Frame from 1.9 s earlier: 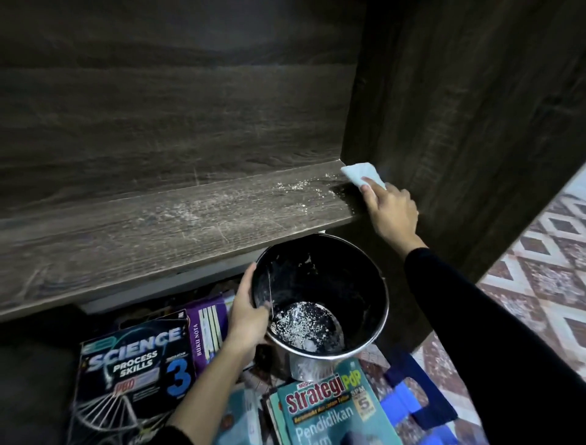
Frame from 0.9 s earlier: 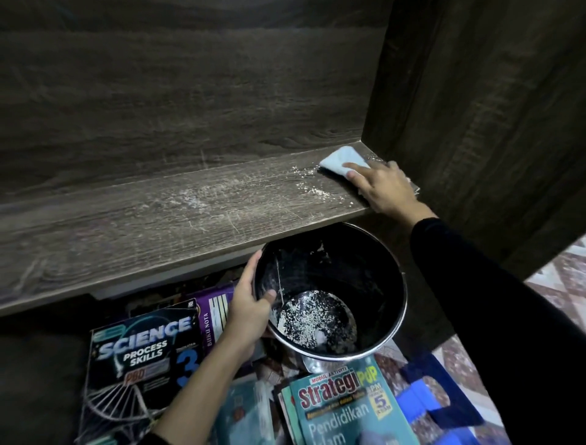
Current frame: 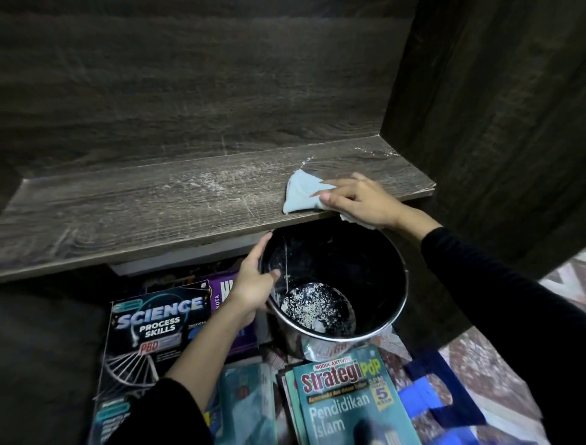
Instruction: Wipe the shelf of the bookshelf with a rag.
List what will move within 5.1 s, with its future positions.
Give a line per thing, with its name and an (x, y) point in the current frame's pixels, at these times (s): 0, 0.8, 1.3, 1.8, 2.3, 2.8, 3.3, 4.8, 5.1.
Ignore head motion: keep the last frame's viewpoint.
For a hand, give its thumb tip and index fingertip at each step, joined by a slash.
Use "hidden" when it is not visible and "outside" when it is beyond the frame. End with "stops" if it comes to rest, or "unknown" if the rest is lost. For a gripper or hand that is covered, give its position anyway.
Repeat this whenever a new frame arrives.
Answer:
light blue rag: (306, 193) (307, 172) (289, 205) (377, 143) (375, 135) (330, 148) (339, 140) (287, 218) (316, 178)
metal waste bin: (333, 288) (334, 288) (315, 291) (312, 289) (312, 286) (316, 288) (317, 288) (315, 301) (311, 292)
left hand: (276, 272)/(272, 231) (272, 274)/(274, 233) (257, 276)/(260, 235) (257, 275)/(255, 235) (258, 272)/(263, 232) (261, 273)/(268, 234) (262, 273)/(270, 233) (255, 277)/(260, 237) (252, 275)/(256, 236)
right hand: (322, 196)/(312, 198) (316, 181)/(308, 177) (302, 213)/(293, 215) (382, 140)/(377, 164) (371, 141)/(375, 145) (336, 153)/(332, 151) (340, 150)/(335, 144) (299, 239)/(286, 213) (326, 198)/(317, 178)

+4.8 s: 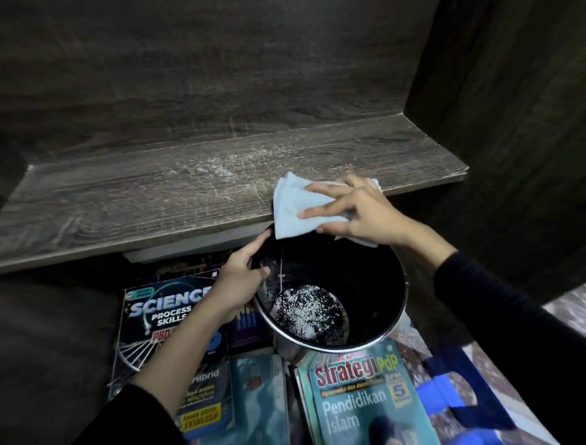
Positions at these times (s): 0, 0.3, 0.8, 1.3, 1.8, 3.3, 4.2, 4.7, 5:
light blue rag: (300, 206) (332, 161) (303, 169) (354, 244) (393, 246) (380, 245) (383, 253) (394, 262) (417, 251)
metal waste bin: (330, 295) (324, 287) (325, 288) (334, 294) (372, 268) (381, 283) stops
left hand: (266, 268)/(271, 226) (263, 266)/(267, 225) (263, 263)/(264, 223) (278, 254)/(267, 222) (320, 255)/(307, 227) (373, 238)/(371, 238) (361, 243)/(359, 225) (375, 232)/(388, 212) (406, 232)/(431, 183)
right hand: (313, 228)/(299, 201) (343, 183)/(334, 161) (303, 191)/(294, 171) (358, 257)/(350, 243) (396, 258)/(390, 248) (386, 264)/(379, 261) (427, 266)/(410, 241) (410, 274)/(407, 254) (427, 253)/(427, 234)

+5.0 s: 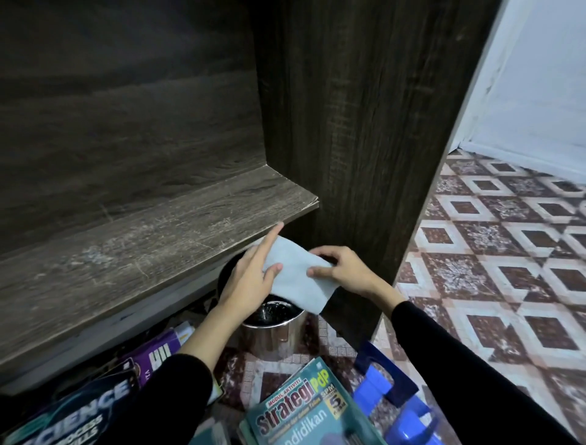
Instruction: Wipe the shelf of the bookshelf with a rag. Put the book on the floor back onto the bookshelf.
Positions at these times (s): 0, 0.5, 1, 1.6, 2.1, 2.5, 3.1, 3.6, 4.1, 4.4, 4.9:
light blue rag: (299, 273) (275, 144) outside outside outside outside stops
black and blue Science Process Skills book: (78, 415) (78, 415) (78, 415) (78, 415) (78, 415) (78, 415) (78, 415) (78, 415) (78, 415) (78, 415) outside
left hand: (281, 262)/(281, 220) (229, 117)/(228, 72) outside outside outside outside outside/(19, 50) outside outside outside outside
right hand: (305, 272)/(302, 257) (309, 139)/(299, 107) outside outside outside outside (190, 67)/(210, 79) (4, 427)/(34, 390) outside outside/(135, 434) outside/(136, 420)

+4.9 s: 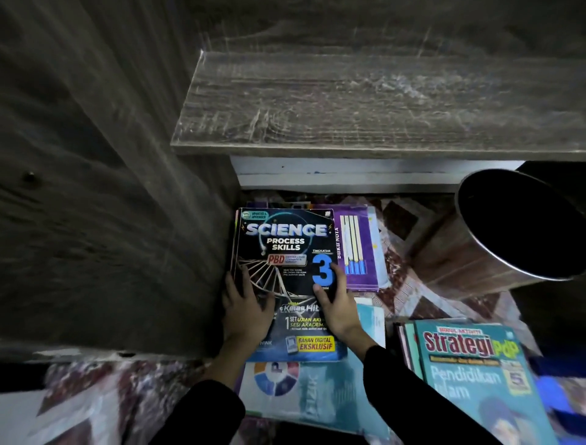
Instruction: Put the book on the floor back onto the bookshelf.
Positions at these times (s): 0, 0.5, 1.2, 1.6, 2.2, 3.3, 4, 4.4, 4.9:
black and blue Science Process Skills book: (287, 283) (307, 295) (373, 335) outside hidden outside hidden hidden hidden
pink book: hidden hidden hidden (433, 402) (517, 350) (361, 87) outside outside (560, 133)
left hand: (271, 289)/(241, 263) (290, 307)/(262, 277) (326, 288)/(299, 251) (431, 290)/(374, 228) (549, 154)/(435, 87) (392, 149)/(347, 120) (509, 85)/(562, 113) (495, 117)/(422, 116) (463, 140)/(445, 115)
right hand: (314, 282)/(329, 261) (336, 299)/(347, 276) (392, 291)/(410, 265) (546, 307)/(555, 270) outside (458, 267)/(442, 202) unknown

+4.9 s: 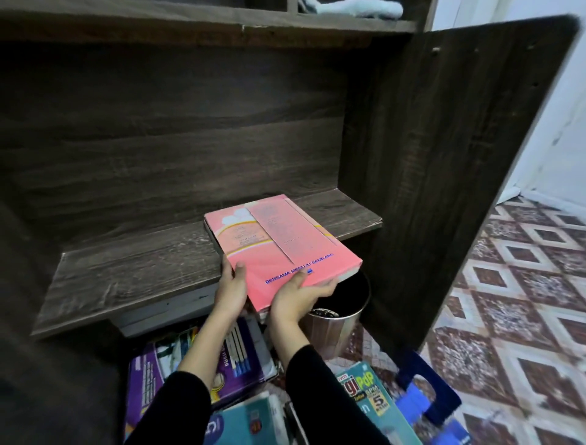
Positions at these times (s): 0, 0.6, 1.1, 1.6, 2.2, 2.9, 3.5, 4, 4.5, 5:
pink book: (279, 248) (269, 246) (262, 247) (251, 258) (239, 260) (87, 181) outside outside outside outside
black Modul SPM book: (348, 274) (271, 307) (253, 250) stops
left hand: (240, 263)/(233, 250) (237, 272)/(223, 261) (243, 275)/(221, 265) (210, 281)/(195, 271) (187, 282)/(183, 263) (39, 210)/(0, 186) outside outside outside outside
right hand: (302, 270)/(332, 278) (309, 262)/(344, 262) (295, 258)/(325, 244) (281, 273)/(311, 251) (272, 270)/(275, 254) (115, 253)/(153, 186) (41, 341)/(11, 272) (64, 332)/(57, 274) (62, 322)/(50, 273) (70, 329)/(54, 282)

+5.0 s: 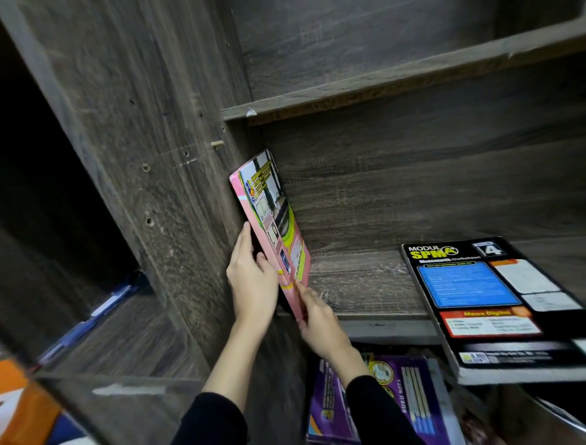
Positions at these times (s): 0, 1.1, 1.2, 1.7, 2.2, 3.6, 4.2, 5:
pink book: (273, 229) (285, 231) stops
black Modul SPM book: (494, 301) (496, 296) (496, 300) (490, 307) (490, 299) (284, 228) (287, 236) (290, 230)
left hand: (254, 259)/(244, 223) (455, 329)/(441, 341) (452, 332)/(441, 341) (431, 322)/(428, 316) (431, 318)/(409, 286) (275, 207)/(251, 160) (275, 234)/(250, 166) (260, 221)/(240, 164)
right hand: (301, 320)/(296, 281) (582, 341)/outside (581, 343)/outside (545, 334)/(566, 310) (541, 337)/(551, 290) (293, 310)/(288, 268) (295, 329)/(304, 294) (298, 313)/(306, 292)

